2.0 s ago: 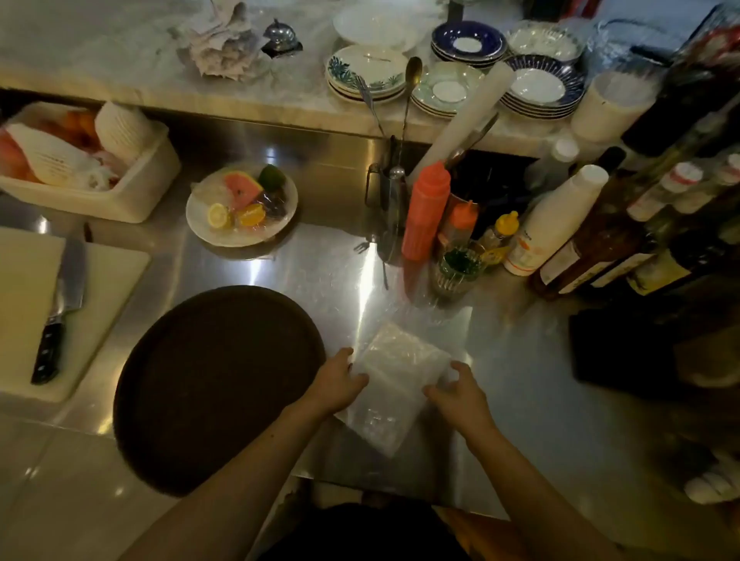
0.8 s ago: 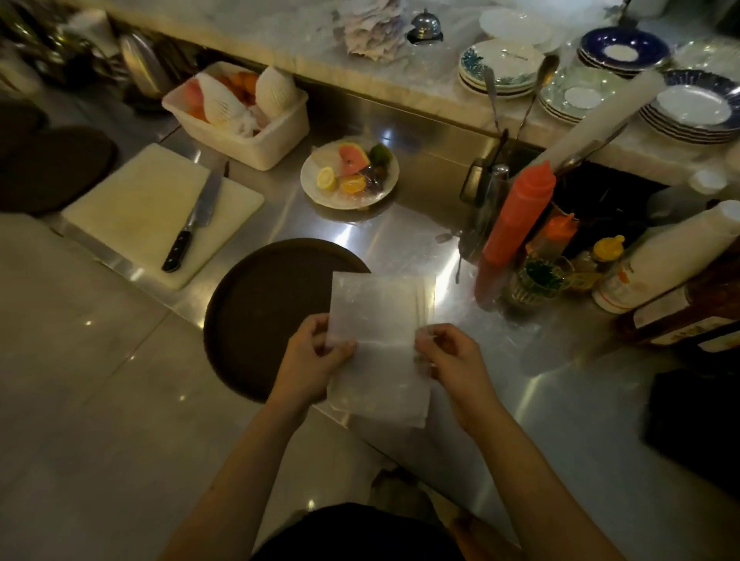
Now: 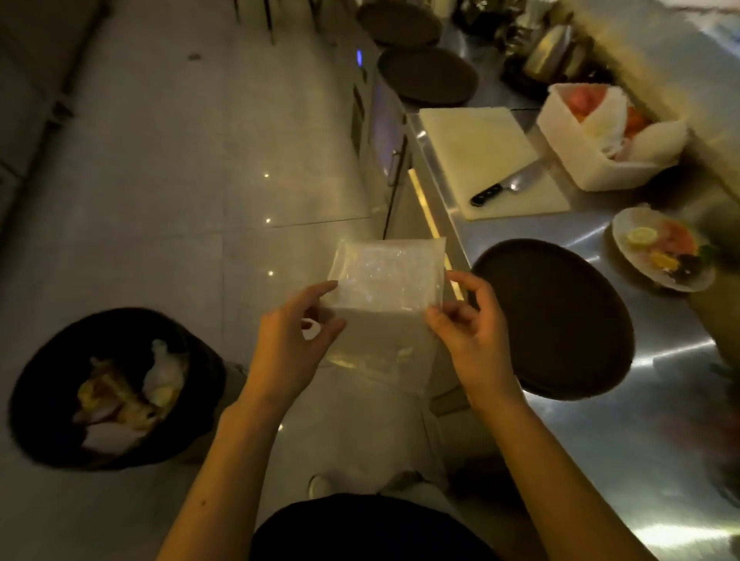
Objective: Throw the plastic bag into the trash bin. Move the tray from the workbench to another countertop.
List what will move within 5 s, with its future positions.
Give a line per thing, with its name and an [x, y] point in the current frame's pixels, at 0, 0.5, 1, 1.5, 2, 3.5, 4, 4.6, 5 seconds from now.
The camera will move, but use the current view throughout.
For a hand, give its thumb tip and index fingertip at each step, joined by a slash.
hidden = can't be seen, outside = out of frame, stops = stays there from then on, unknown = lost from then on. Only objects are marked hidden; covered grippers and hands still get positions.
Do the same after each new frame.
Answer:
clear plastic bag: [384, 312] [170, 360] [89, 433] [77, 344] [96, 349] [86, 402] [86, 402] hidden hidden
left hand: [343, 321]/[337, 281] [86, 365]/[84, 364] outside [25, 351]/[8, 345] [61, 377]/[63, 371] [46, 414]/[33, 416] [120, 296]/[117, 289] [374, 188]/[374, 171] [479, 193]/[487, 179]
right hand: [428, 310]/[446, 275] [196, 341]/[184, 316] [94, 405]/[90, 384] [74, 305]/[79, 297] [114, 314]/[96, 304] [94, 353]/[115, 340] [166, 264]/[175, 251] [412, 193]/[427, 174] [513, 222]/[547, 208]

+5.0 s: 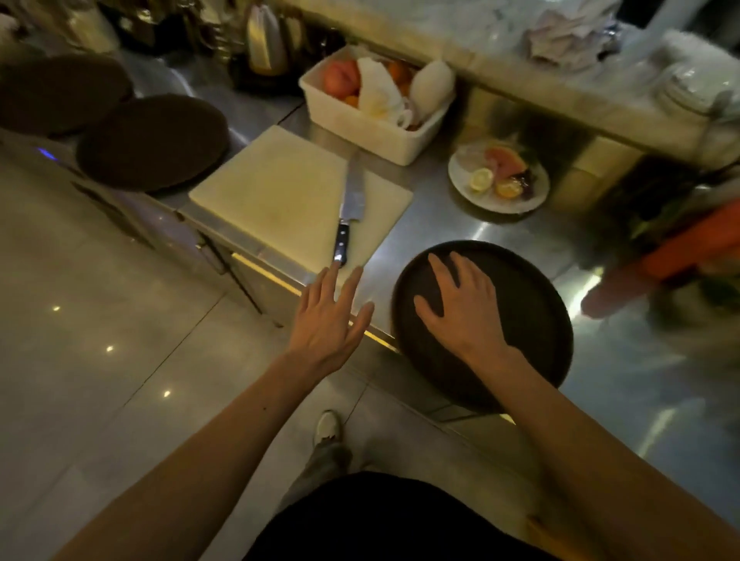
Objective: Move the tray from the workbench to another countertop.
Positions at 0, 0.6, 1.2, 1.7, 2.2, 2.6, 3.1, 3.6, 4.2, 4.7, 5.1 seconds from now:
round brown serving tray: [486, 324] [469, 313] [476, 322] [478, 310] [435, 258] [321, 241] [122, 266] [72, 233] [97, 140] [107, 123] [116, 122]
left hand: [369, 302]/[356, 267] [420, 291]/[426, 265] [425, 288]/[419, 263] [412, 264]/[401, 245] [345, 220]/[340, 220] [218, 234]/[215, 219] outside outside outside [30, 123]/[37, 111] [59, 114]/[70, 106]
right hand: [419, 296]/[434, 255] [508, 321]/[539, 293] [539, 351]/[568, 345] [561, 328]/[565, 323] [529, 247]/[527, 238] [420, 209]/[420, 202] [228, 198]/[230, 187] [178, 170]/[181, 166] [191, 105]/[196, 104] [198, 112]/[203, 111] [194, 122]/[205, 124]

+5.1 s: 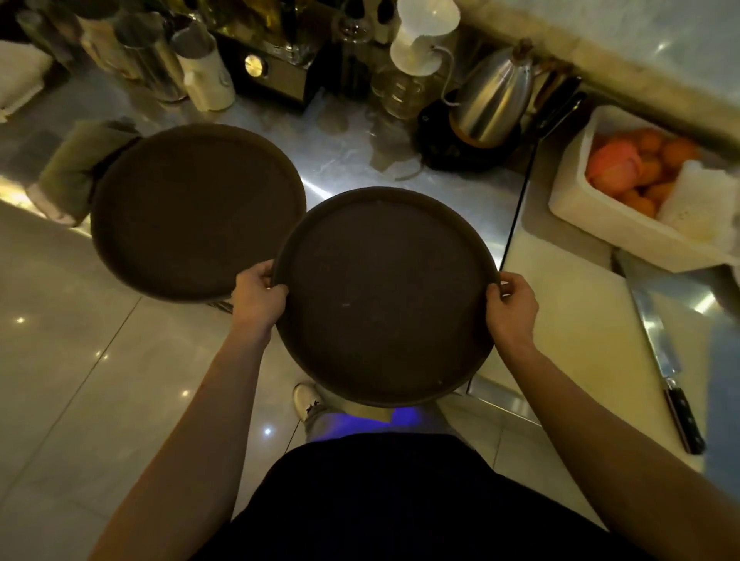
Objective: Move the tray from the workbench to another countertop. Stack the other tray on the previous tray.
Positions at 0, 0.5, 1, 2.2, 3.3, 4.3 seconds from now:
left hand: [282, 286]/[279, 261] [297, 282]/[291, 263] [301, 274]/[289, 256] [319, 287]/[297, 261] [169, 226]/[130, 204] [83, 215]/[81, 217]
right hand: [497, 285]/[496, 277] [486, 297]/[489, 291] [486, 294]/[490, 288] [478, 296]/[486, 278] [280, 225]/[302, 174] [285, 207]/[303, 203]

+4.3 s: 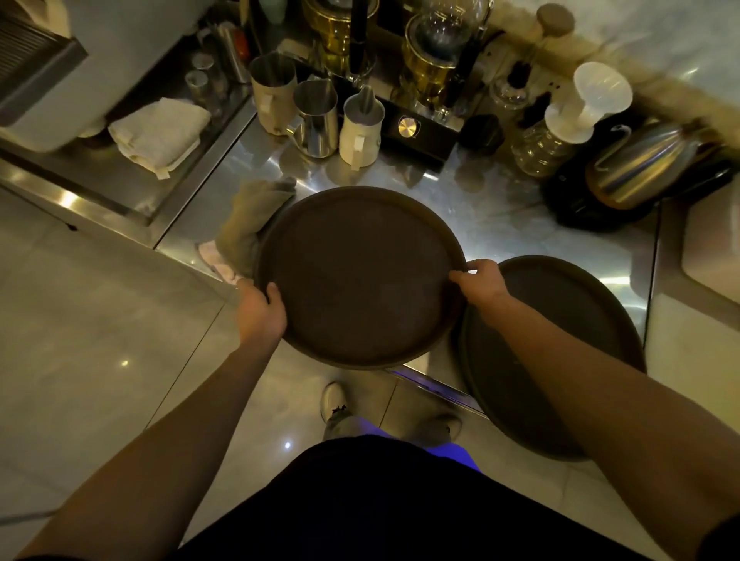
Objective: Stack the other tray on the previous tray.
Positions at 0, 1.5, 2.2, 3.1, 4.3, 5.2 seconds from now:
round brown serving tray: [361, 276] [568, 364] [557, 362] [546, 367] [424, 368] [300, 141]
left hand: [269, 283]/[258, 281] [480, 333]/[463, 330] [475, 335]/[460, 329] [470, 318]/[447, 331] [274, 357]/[276, 335] [7, 82]/[31, 62]
right hand: [452, 273]/[462, 267] [659, 403]/[664, 406] [641, 401]/[650, 407] [636, 391]/[630, 405] [571, 368]/[564, 361] [517, 139]/[519, 128]

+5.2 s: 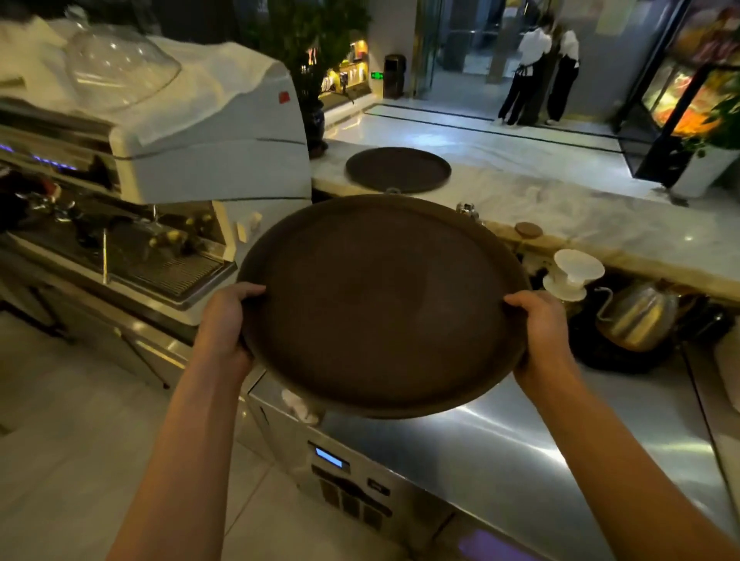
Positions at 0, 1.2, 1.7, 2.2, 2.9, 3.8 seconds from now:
round brown serving tray: [384, 304] [389, 166] [393, 163] [403, 160] [401, 161] [393, 166]
left hand: [267, 286]/[268, 278] [317, 152]/[323, 150] [336, 152]/[340, 148] [352, 148]/[353, 149] [355, 155]/[350, 154] [346, 162]/[344, 159]
right hand: [504, 297]/[505, 292] [475, 166]/[477, 168] [465, 159]/[466, 166] [463, 161]/[465, 169] [456, 164]/[461, 166] [445, 167]/[450, 173]

